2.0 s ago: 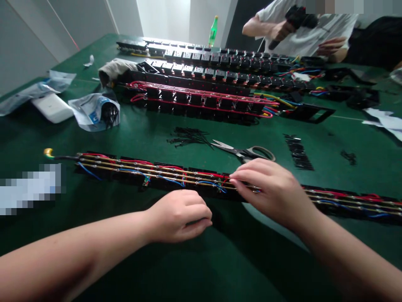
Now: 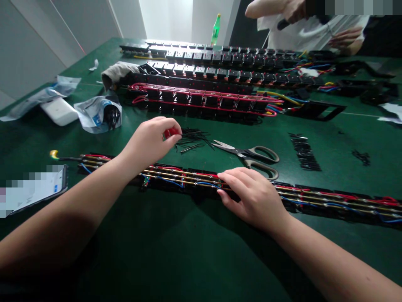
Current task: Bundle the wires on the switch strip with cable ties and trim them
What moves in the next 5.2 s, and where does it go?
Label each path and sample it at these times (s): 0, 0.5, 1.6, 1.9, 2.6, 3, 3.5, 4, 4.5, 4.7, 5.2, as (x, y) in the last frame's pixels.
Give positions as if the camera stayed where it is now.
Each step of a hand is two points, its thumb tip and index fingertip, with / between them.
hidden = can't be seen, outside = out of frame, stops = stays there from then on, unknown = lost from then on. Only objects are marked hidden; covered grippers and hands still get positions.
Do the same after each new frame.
long black switch strip with wires: (242, 185) (242, 185) (242, 185) (242, 185) (242, 185) (242, 185) (229, 185) (232, 185) (237, 190) (237, 189) (233, 187)
black cable tie: (186, 137) (205, 230) (205, 203) (205, 202) (205, 208) (204, 206) (202, 204) (199, 206) (197, 211) (204, 199) (196, 189)
left hand: (180, 138)/(180, 139) (201, 218)/(200, 219) (195, 204)/(194, 206) (195, 203)/(194, 204) (196, 210)/(194, 210) (195, 208)/(193, 208) (171, 185)/(173, 166) (172, 176)/(172, 171) (181, 182)/(181, 176) (181, 182)/(186, 172) (182, 185)/(186, 176)
right hand: (221, 191)/(218, 179) (202, 217)/(198, 214) (218, 204)/(217, 203) (212, 206)/(215, 202) (221, 210)/(223, 211) (223, 206)/(223, 205) (215, 208)/(216, 208) (211, 212)/(212, 210) (208, 217)/(207, 216) (214, 210)/(211, 210) (199, 203)/(202, 210)

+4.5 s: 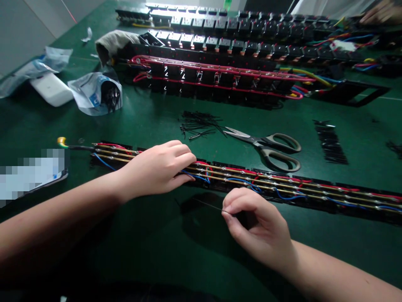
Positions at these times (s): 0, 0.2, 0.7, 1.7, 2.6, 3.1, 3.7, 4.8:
long black switch strip with wires: (258, 183) (257, 182) (253, 180) (253, 178) (253, 179) (249, 180) stops
black cable tie: (212, 206) (223, 194) (210, 181) (211, 178) (211, 169) (209, 167) (208, 169) (214, 169)
left hand: (191, 172)/(191, 165) (191, 173)/(196, 161) (193, 175)/(197, 165) (211, 182)/(213, 162) (212, 178)/(215, 160) (211, 175)/(220, 158) (208, 160)/(213, 165) (208, 164)/(211, 170)
right hand: (224, 213)/(226, 214) (233, 207)/(234, 210) (213, 197)/(217, 204) (212, 184)/(216, 188) (213, 185)/(215, 186) (212, 183)/(213, 184) (212, 182)/(209, 181) (219, 174)/(215, 172)

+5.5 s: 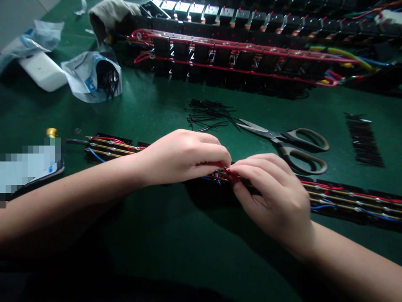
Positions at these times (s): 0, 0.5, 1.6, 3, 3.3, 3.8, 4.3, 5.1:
black cable tie: (227, 170) (230, 171) (235, 170) (232, 169) (231, 169) (224, 163) (222, 161) (218, 162)
left hand: (222, 165)/(225, 170) (223, 167)/(225, 170) (228, 165)/(228, 166) (224, 162)/(222, 168) (222, 163)/(221, 168) (220, 156)/(221, 158) (217, 156)/(217, 158) (220, 155)/(220, 158)
right hand: (232, 176)/(227, 175) (230, 176)/(232, 177) (233, 176)/(234, 177) (238, 176)/(237, 183) (238, 175)/(239, 182) (230, 174)/(226, 168) (230, 176)/(225, 167) (225, 180)/(220, 169)

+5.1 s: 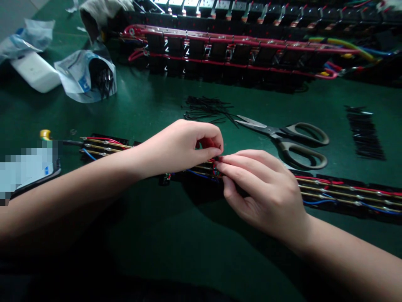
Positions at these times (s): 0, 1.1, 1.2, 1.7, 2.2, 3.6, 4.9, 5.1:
black cable tie: (216, 159) (217, 157) (217, 156) (219, 154) (220, 154) (219, 154) (223, 148) (223, 148)
left hand: (218, 151)/(218, 154) (216, 145)/(216, 148) (214, 144)/(217, 147) (216, 143)/(219, 149) (220, 141)/(224, 146) (220, 143)/(221, 146) (215, 143)/(223, 126) (204, 131)/(208, 127)

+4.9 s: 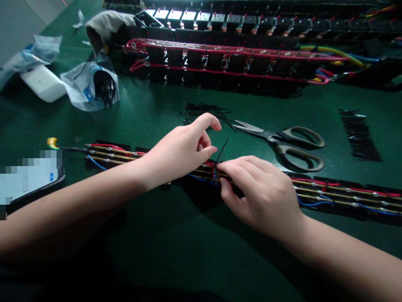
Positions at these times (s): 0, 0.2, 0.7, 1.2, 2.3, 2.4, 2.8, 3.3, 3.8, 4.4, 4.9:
black cable tie: hidden hidden (200, 123) (197, 127) (194, 128) (195, 128) (192, 128) (211, 133) (235, 155) (170, 136) (134, 126)
left hand: (213, 148)/(220, 133) (202, 137)/(206, 134) (186, 131)/(190, 121) (183, 130)/(185, 129) (175, 128)/(176, 126) (182, 133)/(183, 129) (178, 133)/(178, 136) (197, 136)/(195, 140) (225, 180)/(214, 186) (149, 121)/(145, 125) (118, 131)/(121, 131)
right hand: (222, 178)/(218, 171) (222, 179)/(218, 171) (221, 178)/(218, 171) (221, 178)/(218, 171) (223, 177)/(218, 171) (223, 178)/(218, 171) (223, 178)/(218, 171) (226, 179)/(221, 159) (231, 181)/(228, 181) (217, 169)/(213, 172) (160, 139)/(155, 137)

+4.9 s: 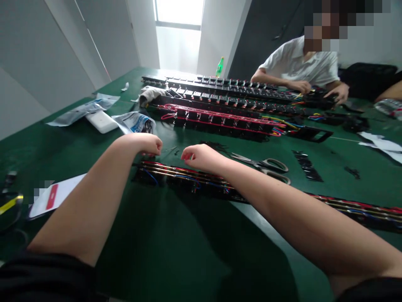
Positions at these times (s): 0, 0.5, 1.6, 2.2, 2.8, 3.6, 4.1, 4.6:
black cable tie: (168, 153) (165, 147) hidden (221, 152) (217, 165) (219, 159) (220, 160) (224, 156)
left hand: (158, 155)/(157, 156) (152, 153)/(150, 154) (146, 147)/(146, 151) (204, 162)/(203, 163) (206, 166)/(204, 168) (207, 167)/(205, 169) (207, 167)/(206, 170) (208, 162)/(206, 160)
right hand: (188, 162)/(183, 161) (170, 155)/(174, 151) (144, 204)/(144, 204) (235, 223)/(228, 218) (238, 212)/(236, 212) (210, 225)/(207, 213) (238, 236)/(230, 237) (246, 214)/(240, 212)

